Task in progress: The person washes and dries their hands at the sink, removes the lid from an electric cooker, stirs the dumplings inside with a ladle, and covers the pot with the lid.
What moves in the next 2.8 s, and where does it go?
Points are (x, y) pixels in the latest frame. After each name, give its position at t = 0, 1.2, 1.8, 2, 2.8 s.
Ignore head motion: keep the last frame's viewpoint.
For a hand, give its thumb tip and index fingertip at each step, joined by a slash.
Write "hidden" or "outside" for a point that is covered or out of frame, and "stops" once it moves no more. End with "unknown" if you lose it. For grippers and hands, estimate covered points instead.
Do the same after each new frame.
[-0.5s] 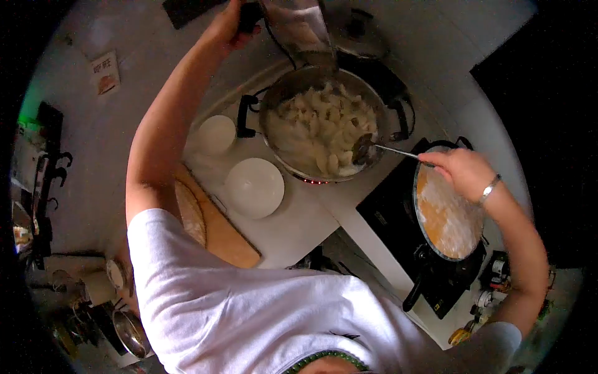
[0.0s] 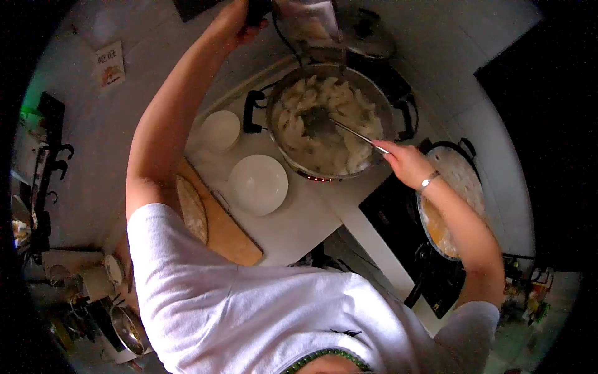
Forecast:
domed steel pot lid: (308, 26) (350, 51) (341, 55) (349, 61) (343, 124)
long-handled metal ladle: (346, 129) (296, 212) (306, 207) (309, 206) (314, 211)
left hand: outside/(261, 12) outside/(273, 3) (295, 4)/(288, 19) (314, 13)/(294, 24) (360, 99)/(347, 74)
right hand: (385, 155)/(376, 141) (325, 254)/(326, 248) (339, 232)/(340, 222) (345, 224)/(346, 214) (346, 229)/(355, 216)

